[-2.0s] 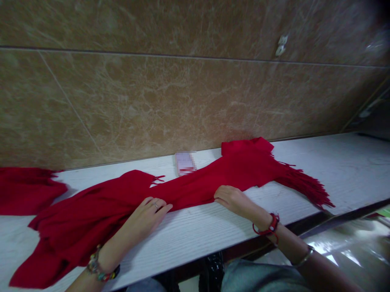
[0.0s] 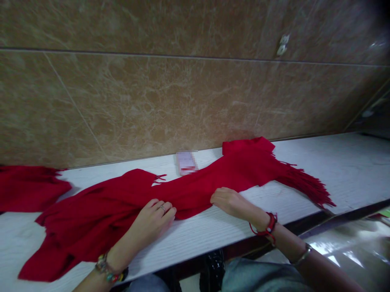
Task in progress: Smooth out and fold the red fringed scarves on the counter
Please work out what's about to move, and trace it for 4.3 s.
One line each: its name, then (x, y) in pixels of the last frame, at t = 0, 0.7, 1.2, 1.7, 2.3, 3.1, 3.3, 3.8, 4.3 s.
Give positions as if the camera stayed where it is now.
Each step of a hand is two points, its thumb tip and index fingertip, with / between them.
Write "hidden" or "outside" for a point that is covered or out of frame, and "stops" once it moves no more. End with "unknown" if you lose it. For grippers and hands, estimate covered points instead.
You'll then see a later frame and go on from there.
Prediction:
left hand: (170, 216)/(174, 213) (161, 216)/(167, 217) (154, 210)/(162, 214) (154, 216)/(166, 214) (152, 210)/(163, 211) (157, 222)/(167, 224) (159, 224)/(168, 224) (166, 221)/(170, 222) (165, 192)/(168, 191)
right hand: (213, 203)/(211, 204) (214, 202)/(211, 205) (215, 198)/(214, 203) (219, 202)/(208, 200) (218, 196)/(211, 195) (219, 203)/(212, 203) (216, 206)/(207, 205) (194, 222)/(185, 215) (194, 221)/(184, 216)

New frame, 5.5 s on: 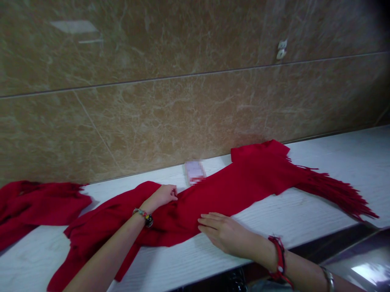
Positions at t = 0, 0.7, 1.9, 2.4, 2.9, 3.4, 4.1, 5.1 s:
long red fringed scarf: (199, 204) (199, 202) (195, 205) (193, 205) (192, 205) (192, 204) (188, 204) (191, 204)
left hand: (175, 200)/(177, 198) (172, 191)/(177, 189) (158, 194)/(161, 195) (160, 231)/(164, 224) (167, 236)/(172, 239) (164, 232)/(171, 231) (101, 228)/(117, 218) (113, 216)/(121, 198)
right hand: (207, 236)/(197, 229) (208, 238)/(195, 233) (209, 236)/(196, 234) (207, 235)/(196, 233) (200, 236)/(191, 234) (193, 235)/(190, 231) (203, 225)/(194, 225) (202, 225)/(195, 224)

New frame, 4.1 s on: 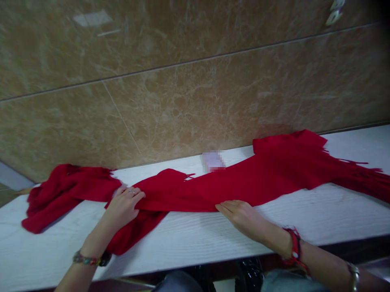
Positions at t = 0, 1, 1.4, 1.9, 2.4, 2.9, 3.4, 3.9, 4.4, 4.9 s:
left hand: (134, 205)/(145, 198) (142, 196)/(147, 181) (182, 195)/(191, 190) (155, 197)/(162, 201) (167, 210)/(175, 206) (172, 211)/(176, 212) (182, 215)/(185, 220) (193, 222)/(195, 216) (194, 218)/(195, 219) (197, 226)/(200, 217)
right hand: (226, 211)/(217, 211) (225, 211)/(218, 210) (227, 212)/(216, 210) (229, 208)/(220, 208) (220, 210)/(215, 204) (220, 206)/(219, 209) (222, 210)/(217, 210) (225, 209)/(219, 210) (213, 218)/(211, 217) (217, 226)/(213, 225)

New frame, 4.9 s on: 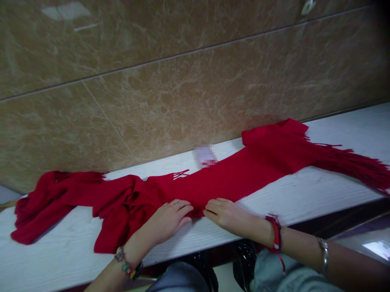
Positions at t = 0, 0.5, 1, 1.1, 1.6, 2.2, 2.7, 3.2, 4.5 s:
left hand: (190, 218)/(193, 209) (171, 187)/(180, 185) (163, 192)/(176, 190) (161, 186)/(173, 184) (185, 190)/(187, 178) (197, 201)/(194, 182) (198, 201)/(192, 181) stops
right hand: (209, 216)/(206, 216) (210, 216)/(204, 215) (209, 216)/(205, 217) (208, 216)/(205, 217) (209, 216)/(206, 217) (215, 190)/(209, 174) (220, 172)/(218, 161) (224, 159)/(220, 154) (219, 176)/(220, 163)

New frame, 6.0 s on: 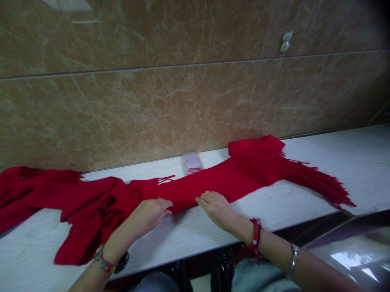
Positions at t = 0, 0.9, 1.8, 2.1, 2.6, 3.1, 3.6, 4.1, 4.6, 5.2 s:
long red fringed scarf: (190, 191) (189, 191) (189, 196) (191, 193) (189, 196) (188, 196) (191, 193) (196, 185) (246, 144) (258, 160)
left hand: (168, 210)/(170, 210) (170, 216)/(170, 215) (170, 209)/(174, 204) (184, 207)/(188, 194) (170, 202)/(179, 198) (174, 186)/(178, 180) (181, 179)/(179, 181) (185, 166)/(183, 168) (241, 118)/(245, 118) (259, 140)/(262, 137)
right hand: (199, 204)/(197, 204) (193, 210)/(193, 213) (195, 222)/(191, 221) (194, 222)/(191, 221) (194, 223)/(191, 222) (193, 220)/(192, 221) (198, 213)/(199, 214) (211, 199)/(207, 200) (296, 138)/(284, 139) (300, 161)/(293, 159)

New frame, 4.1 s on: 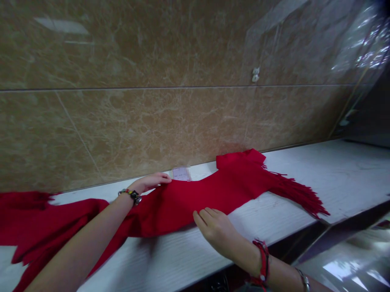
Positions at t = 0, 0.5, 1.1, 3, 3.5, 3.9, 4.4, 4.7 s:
long red fringed scarf: (184, 204) (231, 160) (244, 174) (174, 202) (177, 202) (179, 200) (179, 198) (180, 194)
left hand: (173, 183)/(171, 185) (225, 136)/(228, 135) (244, 155)/(246, 151) unknown
right hand: (199, 218)/(196, 219) (272, 154)/(263, 155) (280, 174)/(274, 172) (199, 209)/(194, 209) (200, 208)/(195, 209) (201, 206)/(196, 208) (201, 208)/(194, 210) (201, 207)/(194, 207)

